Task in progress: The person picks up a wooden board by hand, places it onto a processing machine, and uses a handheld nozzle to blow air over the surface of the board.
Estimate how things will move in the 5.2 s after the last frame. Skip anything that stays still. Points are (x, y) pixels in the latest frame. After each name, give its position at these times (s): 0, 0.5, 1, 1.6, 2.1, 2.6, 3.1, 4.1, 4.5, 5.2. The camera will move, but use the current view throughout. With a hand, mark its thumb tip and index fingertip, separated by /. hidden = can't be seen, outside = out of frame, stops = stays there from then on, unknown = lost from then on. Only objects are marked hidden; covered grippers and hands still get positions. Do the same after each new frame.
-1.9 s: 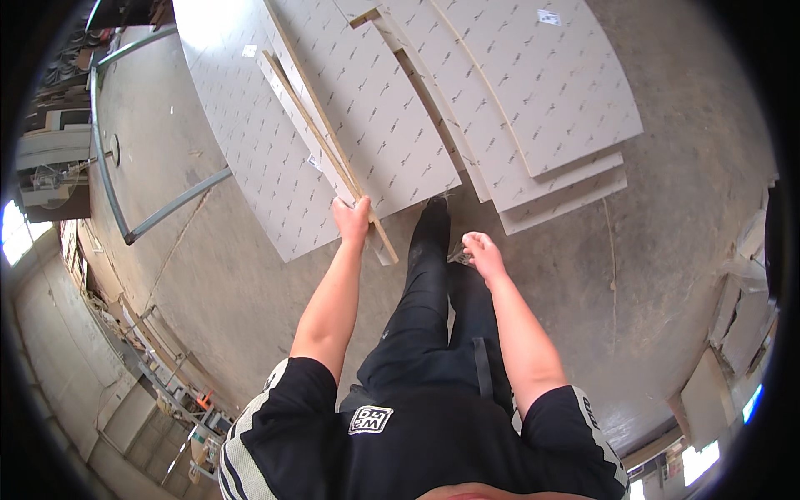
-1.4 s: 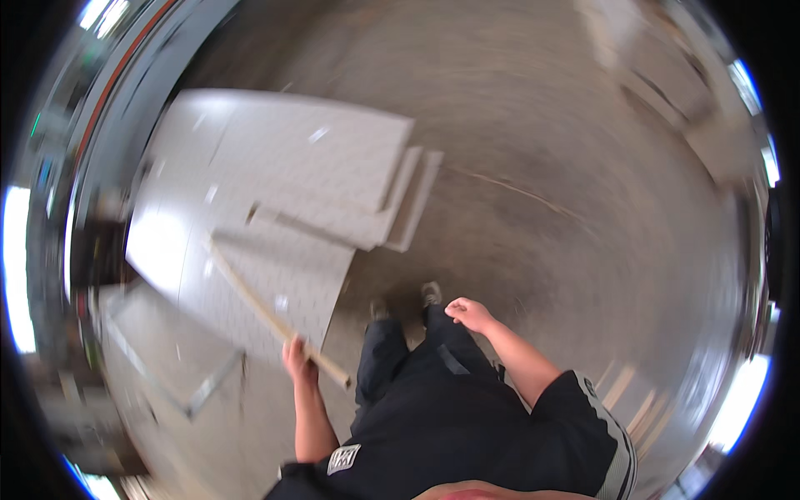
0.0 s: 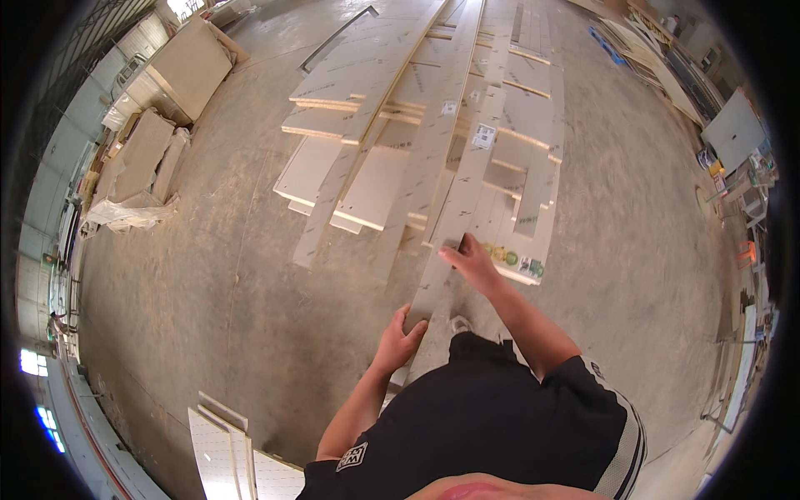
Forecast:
long narrow wooden strip: (475, 162) (483, 112) (476, 113) hidden hidden hidden hidden hidden hidden hidden
large beige printed board: (278, 482) (278, 482) (278, 482) (278, 482) (278, 482) (278, 482) (309, 495) outside outside outside
left hand: (426, 327)/(413, 307) (477, 193)/(465, 196) (451, 352)/(445, 343) (442, 475)/(440, 471) outside outside outside outside outside outside
right hand: (443, 250)/(445, 238) (476, 179)/(479, 177) (484, 135)/(479, 133) (430, 391)/(442, 381) (395, 456)/(402, 454) (365, 464)/(368, 456) (363, 471)/(367, 462) (366, 470)/(382, 470) (352, 470)/(365, 462) outside

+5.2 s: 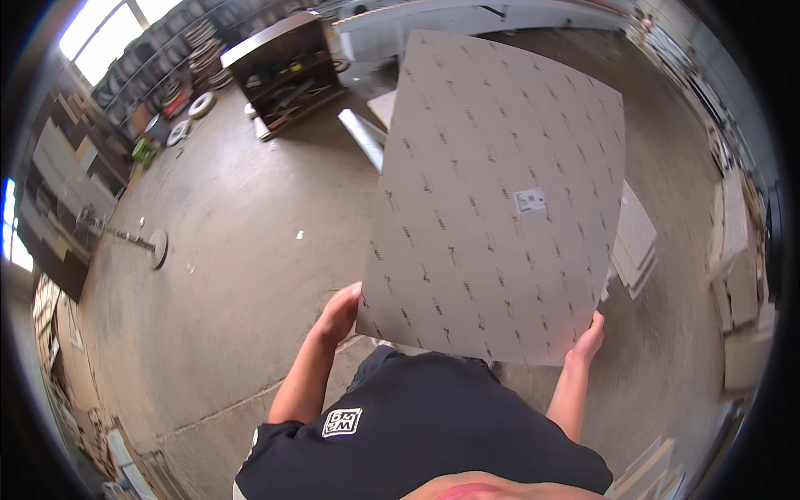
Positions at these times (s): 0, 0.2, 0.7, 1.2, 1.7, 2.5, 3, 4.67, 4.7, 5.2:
large beige printed board: (502, 200) (380, 176) (248, 139) (254, 90) (273, 74) (269, 80) (310, 89) (301, 77) stops
air blow gun with long nozzle: hidden hidden hidden hidden hidden (236, 11) (236, 11) (286, 79) (286, 88) (242, 95)
left hand: (360, 291)/(379, 288) (285, 261)/(302, 261) (208, 233)/(218, 230) (216, 152)/(224, 155) (223, 116)/(230, 121) (221, 122)/(222, 130) (289, 26)/(290, 25) (281, 87)/(284, 86) (281, 94)/(285, 93) (238, 104)/(242, 102)
right hand: (598, 311)/(583, 306) (516, 250)/(502, 255) (347, 137)/(352, 153) (322, 84)/(326, 96) (324, 85)/(324, 98) (272, 136)/(286, 151) (282, 152)/(290, 161) (286, 141)/(288, 149) stops

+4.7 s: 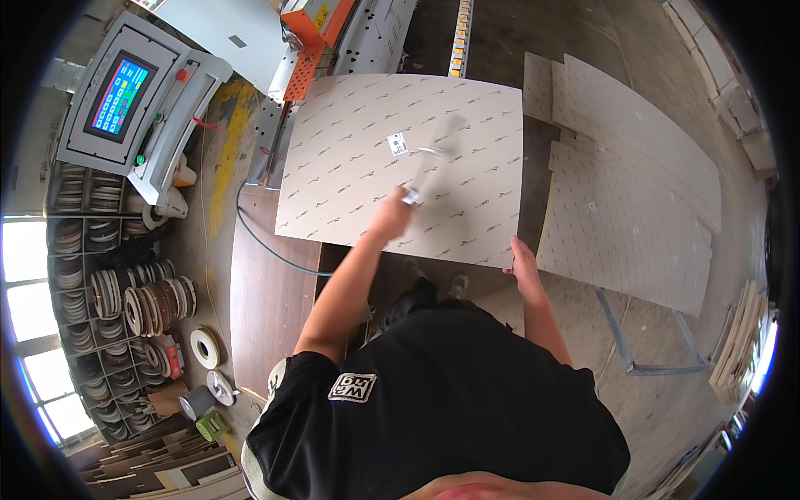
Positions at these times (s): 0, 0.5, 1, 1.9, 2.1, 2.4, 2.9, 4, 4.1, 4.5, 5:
large beige printed board: (405, 160) (407, 168) (404, 174) (395, 174) (394, 172) (394, 172) (387, 155) (420, 110) (436, 103) (478, 90) (478, 90)
air blow gun with long nozzle: (414, 190) (361, 265) (371, 330) (282, 339) (278, 312) (358, 262) (277, 287) (344, 309) (362, 306) (447, 268) (437, 307)
left hand: (412, 204)/(406, 198) (361, 280)/(355, 272) (371, 345)/(365, 334) (294, 340)/(292, 344) (287, 307)/(288, 314) (370, 266)/(366, 270) (292, 293)/(291, 300) (355, 321)/(348, 325) (368, 317)/(359, 317) (439, 283)/(430, 270) (424, 316)/(415, 308)
right hand: (516, 237)/(504, 244) (518, 235)/(505, 241) (512, 230)/(502, 236) (511, 222)/(505, 231) (513, 223)/(504, 236) (514, 222)/(509, 230) (506, 225)/(499, 226) (487, 180)/(487, 185) (497, 169)/(489, 173) (530, 313)/(525, 318) (519, 346)/(511, 344)

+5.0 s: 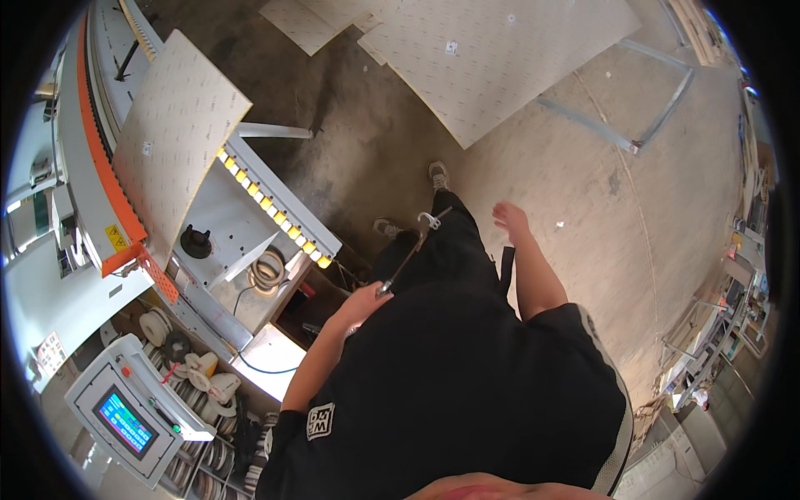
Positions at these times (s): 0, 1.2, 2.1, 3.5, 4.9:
rectangular beige printed board: (455, 57) (457, 49) (423, 78) (260, 284) (265, 278)
air blow gun with long nozzle: (386, 285) (402, 230) (362, 215) (285, 298) (366, 408)
left hand: (392, 296)/(381, 295) (416, 236)/(413, 239) (372, 220)/(382, 195) (288, 293)/(305, 298) (373, 401)/(385, 403)
right hand: (503, 202)/(496, 205) (469, 141)/(462, 144) (561, 163)/(536, 147) (395, 186)/(395, 193) (382, 174)/(394, 183)

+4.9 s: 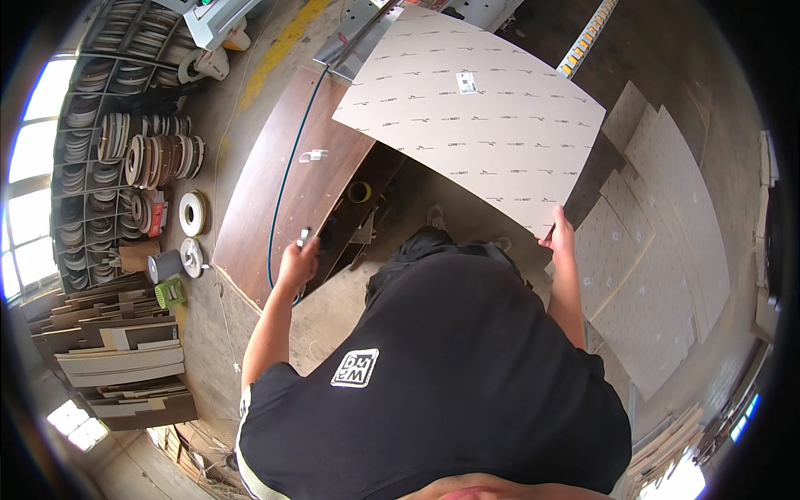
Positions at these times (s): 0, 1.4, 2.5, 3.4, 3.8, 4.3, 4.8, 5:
rectangular beige printed board: (472, 107) (474, 105) (494, 58) (551, 8) (551, 8) (551, 8) (551, 8) hidden
air blow gun with long nozzle: (304, 234) (338, 200) (395, 212) (274, 3) (305, 10) (336, 11) stops
left hand: (318, 239)/(317, 253) (349, 210)/(339, 219) (398, 235)/(380, 231) (292, 6)/(284, 8) (307, 10)/(306, 20) (557, 185)/(559, 181) (544, 277)/(540, 275) (546, 274)/(539, 271)
right hand: (558, 205)/(544, 214) (552, 204)/(538, 210) (558, 139)/(551, 138) (530, 279)/(520, 273) (510, 298)/(498, 289) (528, 306)/(517, 310) (584, 321)/(578, 325) (581, 314)/(577, 330)

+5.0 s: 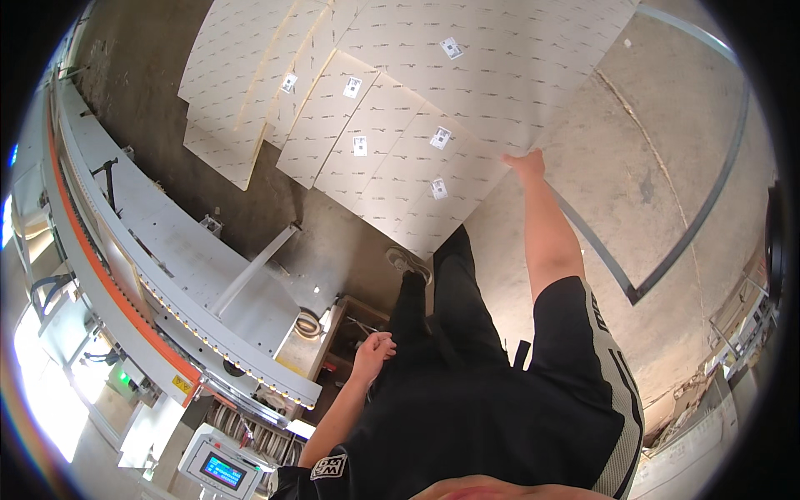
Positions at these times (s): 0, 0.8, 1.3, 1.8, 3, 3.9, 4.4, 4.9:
squarish beige printed board: (460, 57) (458, 58) (462, 37) (333, 327) (282, 401) (289, 363) (282, 383) (282, 389)
air blow gun with long nozzle: (250, 448) (250, 448) (250, 448) (250, 448) (250, 448) (274, 497) (296, 445) (328, 453)
left hand: (389, 341)/(391, 336) (400, 332)/(402, 328) (410, 296)/(415, 289) (343, 333)/(362, 298) (303, 435)/(309, 429) (275, 484)/(273, 482) (305, 435)/(304, 435) (339, 440)/(342, 439)
right hand: (503, 156)/(533, 150) (521, 144)/(529, 150) (543, 134)/(539, 115) (569, 348)/(557, 294) (320, 368)/(330, 348) (341, 377)/(354, 367) (329, 379)/(340, 370) (322, 371)/(339, 372)

